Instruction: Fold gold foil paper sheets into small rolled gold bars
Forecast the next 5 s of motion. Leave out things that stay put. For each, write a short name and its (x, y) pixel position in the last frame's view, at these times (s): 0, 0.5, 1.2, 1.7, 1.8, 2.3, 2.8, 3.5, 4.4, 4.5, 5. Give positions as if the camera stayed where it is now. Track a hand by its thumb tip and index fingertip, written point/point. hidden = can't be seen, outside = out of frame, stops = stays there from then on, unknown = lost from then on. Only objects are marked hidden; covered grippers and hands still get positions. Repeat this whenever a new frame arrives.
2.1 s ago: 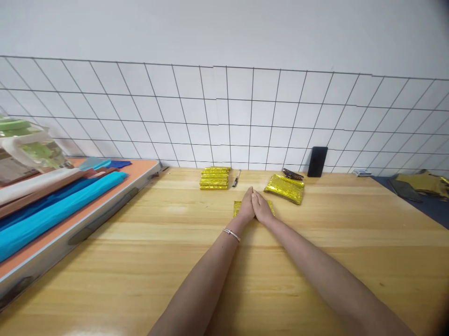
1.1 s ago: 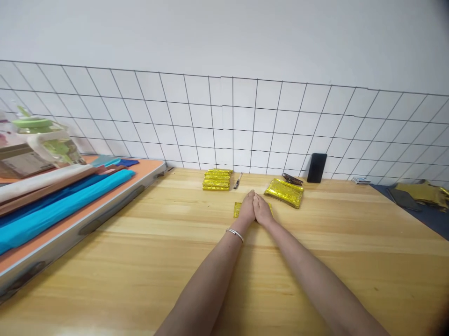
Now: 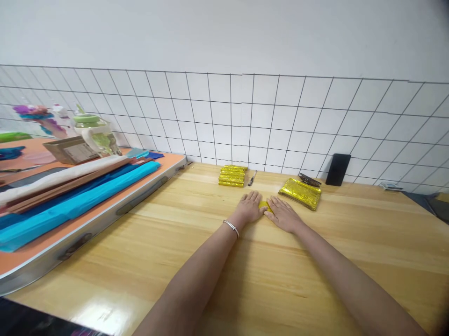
left hand: (266, 208)/(262, 196) (255, 200)/(251, 191) (273, 214)/(271, 200) (264, 217)/(266, 202) (264, 217)/(266, 202) (259, 214)/(259, 202) (255, 209)/(256, 199) (254, 200)/(256, 196) (260, 211)/(272, 209) (260, 212)/(273, 208) (260, 212)/(269, 205)
right hand: (267, 213)/(269, 200) (268, 212)/(269, 200) (270, 213)/(269, 200) (259, 217)/(260, 201) (258, 217)/(260, 201) (277, 212)/(278, 201) (277, 213)/(278, 201) (287, 208)/(283, 203) (274, 216)/(271, 207) (272, 220)/(270, 206) (271, 223)/(270, 205)

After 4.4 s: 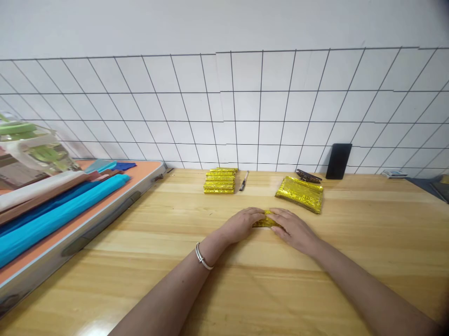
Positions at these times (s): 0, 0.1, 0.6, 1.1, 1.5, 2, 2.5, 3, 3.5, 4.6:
left hand: (256, 223)/(270, 218) (256, 224)/(272, 217) (256, 224)/(266, 213) (257, 225)/(266, 212) (256, 225)/(262, 209) (254, 228)/(254, 205) (258, 231)/(258, 204) (266, 249)/(269, 217) unknown
right hand: (274, 228)/(268, 216) (271, 234)/(267, 214) (271, 237)/(267, 214) stops

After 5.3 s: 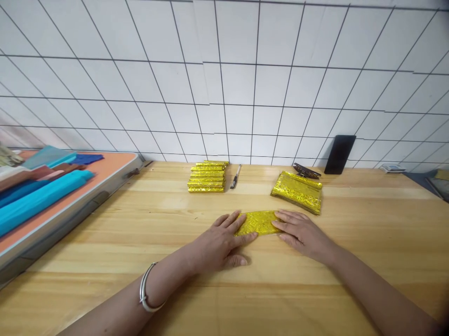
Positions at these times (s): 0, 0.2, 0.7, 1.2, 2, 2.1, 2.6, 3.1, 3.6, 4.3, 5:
gold foil paper sheet: (258, 222) (259, 223) (261, 226) (263, 228) (265, 229) (266, 227) (268, 235) (267, 233) (266, 236) stops
left hand: (247, 263)/(257, 234) (248, 257)/(256, 231) (248, 241)/(252, 235) (242, 229)/(244, 232) (227, 233)/(247, 232) (227, 242)/(249, 233) (241, 250)/(248, 254) (243, 250)/(249, 254) (243, 247)/(242, 254) (235, 243)/(234, 247) (235, 241)/(234, 244)
right hand: (282, 237)/(273, 223) (283, 237)/(274, 224) (285, 235)/(277, 227) (287, 229)/(282, 227) (288, 224)/(284, 210) (288, 223)/(284, 210) (295, 213)/(292, 199) (292, 274)/(286, 255) (293, 247)/(289, 250) (287, 240)/(288, 244) (285, 236)/(289, 241)

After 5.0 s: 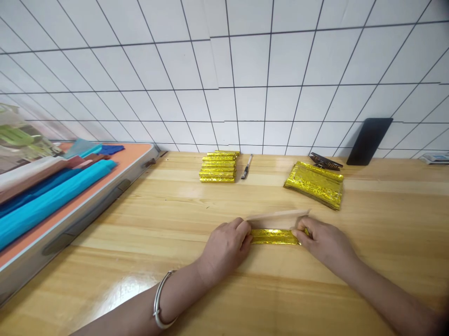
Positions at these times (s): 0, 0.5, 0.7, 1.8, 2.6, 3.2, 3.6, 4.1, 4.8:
left hand: (246, 233)/(245, 236) (256, 259)/(262, 248) (257, 266)/(264, 250) (261, 271)/(269, 247) (264, 273)/(274, 247) (258, 271)/(276, 247) (264, 267)/(276, 247) (270, 270)/(277, 249) (278, 281)/(285, 248)
right hand: (299, 232)/(303, 236) (300, 232)/(304, 236) (300, 232)/(304, 236) (305, 235)/(305, 231) (306, 235)/(306, 236) (305, 235)/(305, 231) (307, 237)/(307, 231) stops

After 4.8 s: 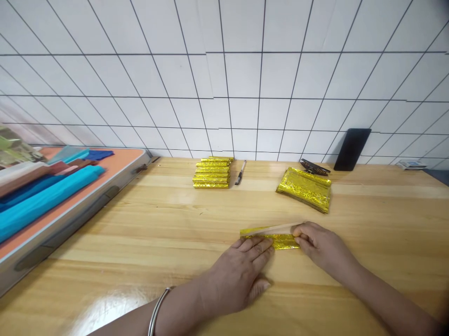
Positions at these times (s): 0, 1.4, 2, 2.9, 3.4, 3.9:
gold foil paper sheet: (274, 237) (273, 242) (275, 245) (282, 242) (282, 243) (282, 247)
left hand: (270, 285)/(277, 251) (238, 276)/(254, 255) (235, 270)/(245, 257) (271, 300)/(274, 256) (257, 292)/(265, 258) (241, 269)/(257, 258)
right hand: (301, 239)/(297, 240) (305, 269)/(298, 252) (304, 270)/(300, 261) (283, 283)/(274, 252) (295, 270)/(285, 252) (321, 274)/(309, 262)

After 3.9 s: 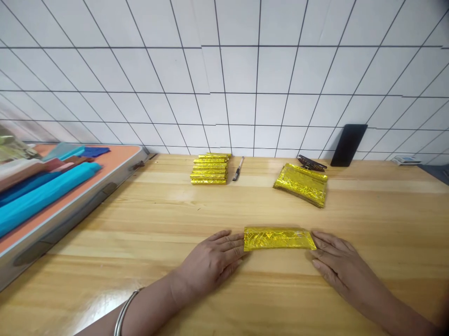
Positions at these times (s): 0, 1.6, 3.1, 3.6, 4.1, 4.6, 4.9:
gold foil paper sheet: (279, 240) (265, 260) (261, 248) (259, 246) (262, 245) stops
left hand: (238, 261)/(254, 251) (264, 261)/(257, 233) (234, 259)/(245, 256) (244, 279)/(244, 265) (236, 260)/(234, 263) (239, 260)/(250, 248) (238, 265)/(250, 251)

